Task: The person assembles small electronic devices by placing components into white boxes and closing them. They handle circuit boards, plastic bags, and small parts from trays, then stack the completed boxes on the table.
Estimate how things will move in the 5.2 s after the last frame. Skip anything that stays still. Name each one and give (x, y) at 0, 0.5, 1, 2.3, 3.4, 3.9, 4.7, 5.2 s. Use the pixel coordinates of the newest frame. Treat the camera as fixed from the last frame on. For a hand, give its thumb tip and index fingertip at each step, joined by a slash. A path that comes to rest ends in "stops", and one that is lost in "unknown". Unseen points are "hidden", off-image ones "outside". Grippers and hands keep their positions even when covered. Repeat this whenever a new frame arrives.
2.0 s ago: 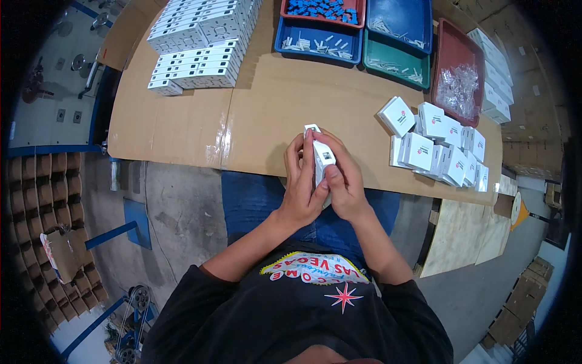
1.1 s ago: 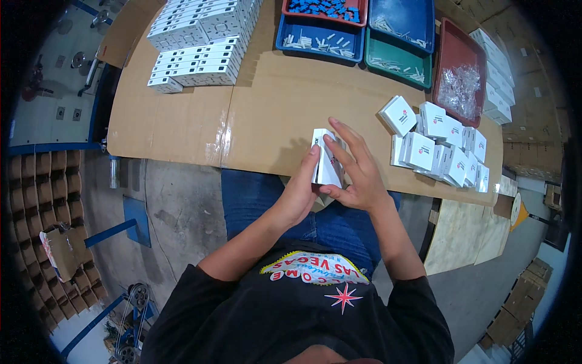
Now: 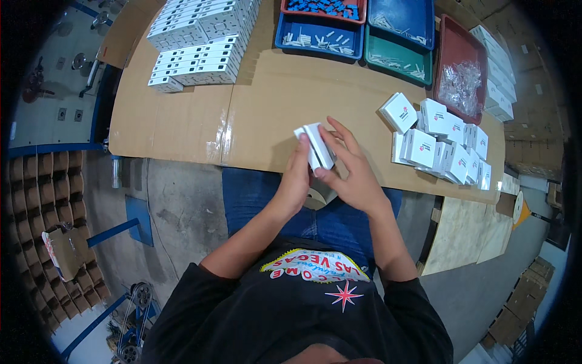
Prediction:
white plastic box base: (308, 149) (317, 155) (322, 155) (320, 158) (307, 166) (306, 152) stops
white square lid with logo: (319, 147) (329, 155) (336, 157) (330, 155) (321, 161) (319, 152) (324, 147) (323, 148)
left hand: (300, 136)/(324, 137) (310, 139)/(337, 147) (318, 144)/(342, 148) (336, 163)/(312, 122) (327, 192)/(291, 140) (301, 147)/(316, 134) (330, 172)/(311, 130) (328, 166)/(309, 133)
right hand: (317, 171)/(322, 129) (322, 180)/(321, 137) (332, 180)/(329, 139) (346, 173)/(336, 132) (329, 173)/(312, 146) (314, 182)/(320, 129) (325, 172)/(327, 138) (332, 166)/(326, 141)

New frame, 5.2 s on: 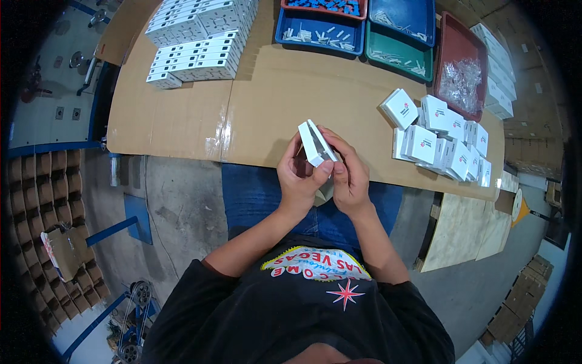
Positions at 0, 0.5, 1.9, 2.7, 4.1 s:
white plastic box base: (310, 145) (310, 145) (311, 148) (304, 163) (322, 149)
white square lid with logo: (324, 143) (323, 145) (325, 146) (324, 160) (345, 141)
left hand: (329, 161)/(310, 129) (322, 157)/(308, 130) (304, 134)/(333, 133) (285, 117)/(337, 147) (302, 131)/(333, 135)
right hand: (334, 161)/(327, 136) (337, 157)/(325, 135) (329, 168)/(321, 131) (323, 188)/(319, 147) (341, 154)/(336, 125)

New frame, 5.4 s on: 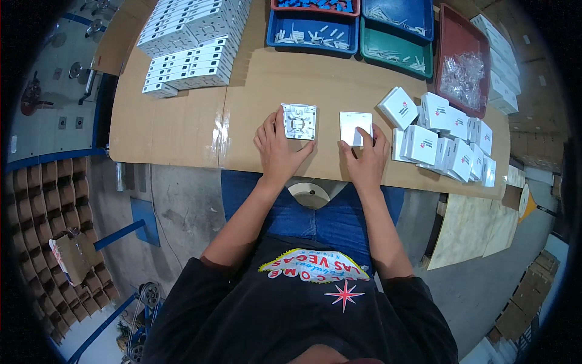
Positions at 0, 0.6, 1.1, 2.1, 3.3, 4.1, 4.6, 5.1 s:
small clear plastic bag: hidden hidden hidden (463, 65) (360, 149) (340, 157) (322, 148) (291, 133)
left hand: (311, 144)/(280, 108) (307, 142)/(276, 110) (300, 138)/(276, 111) (296, 137)/(276, 114) (351, 152)/(348, 149) (347, 160)/(346, 153) (327, 155)/(328, 147) (294, 140)/(291, 125)
right hand: (344, 145)/(361, 130) (361, 143)/(369, 139) (470, 84)/(468, 89) (466, 70)/(466, 66) (366, 149)/(364, 145) (352, 167)/(349, 161) (338, 159)/(332, 153) (337, 56)/(336, 50)

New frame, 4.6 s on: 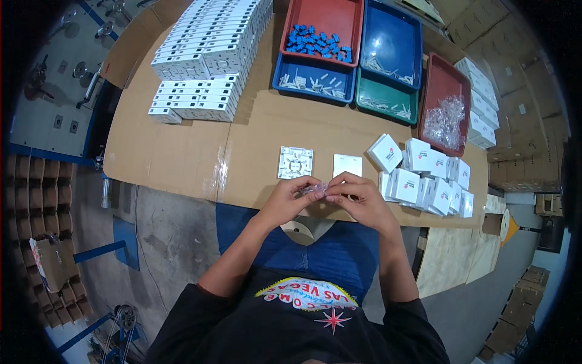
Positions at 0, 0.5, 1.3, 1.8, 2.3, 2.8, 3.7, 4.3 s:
small clear plastic bag: (317, 189) (287, 173) (280, 169) (292, 176) (293, 182) (301, 183) (299, 177) (285, 176)
small white wall plug: hidden hidden (338, 86) (304, 172) hidden hidden hidden hidden
left hand: (321, 196)/(322, 188) (290, 180)/(288, 166) (285, 176)/(277, 159) (301, 185)/(291, 163) (300, 187)/(297, 168) (299, 183)/(306, 178) (286, 173)/(299, 168) (293, 180)/(288, 162)
right hand: (332, 200)/(327, 194) (334, 105)/(333, 99) (326, 87)/(325, 83) (308, 172)/(308, 169) (304, 181)/(308, 176) (306, 179)/(308, 173) (312, 176)/(313, 173) (295, 174)/(295, 170)

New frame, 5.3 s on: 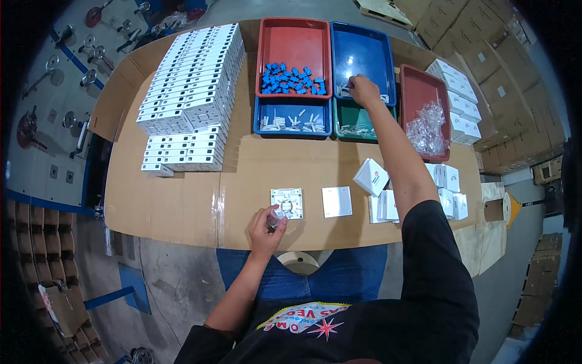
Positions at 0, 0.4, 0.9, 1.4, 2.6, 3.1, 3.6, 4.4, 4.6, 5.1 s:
small clear plastic bag: (275, 217) (280, 214) (288, 213) (285, 214) (276, 214) (282, 213) stops
thin translucent splice sleeve: (347, 88) (351, 88) (295, 209) hidden hidden hidden hidden hidden hidden hidden
thin white plastic stick: hidden hidden hidden hidden (365, 120) (301, 196) (289, 205) hidden hidden hidden
small white wall plug: hidden hidden hidden hidden hidden hidden hidden hidden (312, 110) (296, 188)
left hand: (284, 219)/(276, 207) (287, 217)/(280, 204) (294, 218)/(287, 202) (292, 218)/(285, 202) (283, 216)/(277, 203) stops
right hand: (353, 88)/(350, 86) (352, 91)/(352, 87) (299, 209)/(300, 204) (307, 197)/(308, 196) (364, 120)/(364, 117) (305, 199)/(305, 193) (293, 204)/(292, 201) (314, 115)/(312, 111) (314, 115)/(313, 110) (296, 189)/(299, 184)

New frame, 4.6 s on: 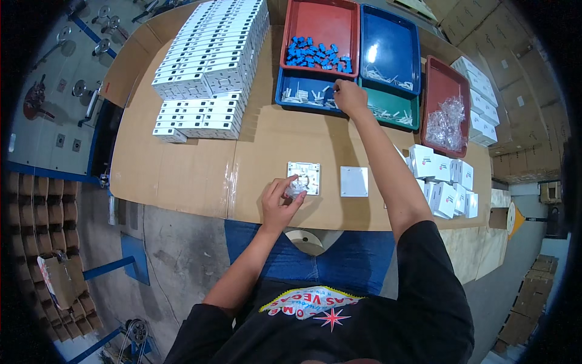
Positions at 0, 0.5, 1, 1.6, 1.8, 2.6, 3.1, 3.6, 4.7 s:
small clear plastic bag: (296, 187) (296, 187) (298, 190) (318, 179) (319, 182) (308, 198) (298, 197) (300, 202) (296, 199)
small white wall plug: (334, 88) (314, 163) hidden hidden hidden hidden hidden hidden hidden
left hand: (302, 193)/(295, 177) (305, 191)/(296, 176) (307, 194)/(300, 174) (302, 186)/(310, 185) (304, 188)/(310, 187) (309, 203)/(309, 185) (307, 198)/(299, 186) (310, 204)/(301, 193) (308, 198)/(299, 187)
right hand: (336, 93)/(335, 89) (314, 164)/(317, 159) (306, 193)/(307, 187) (328, 181)/(328, 178) (329, 182)/(331, 180) (316, 201)/(314, 193) (377, 104)/(376, 100) (383, 79)/(378, 75) (385, 92)/(383, 86)

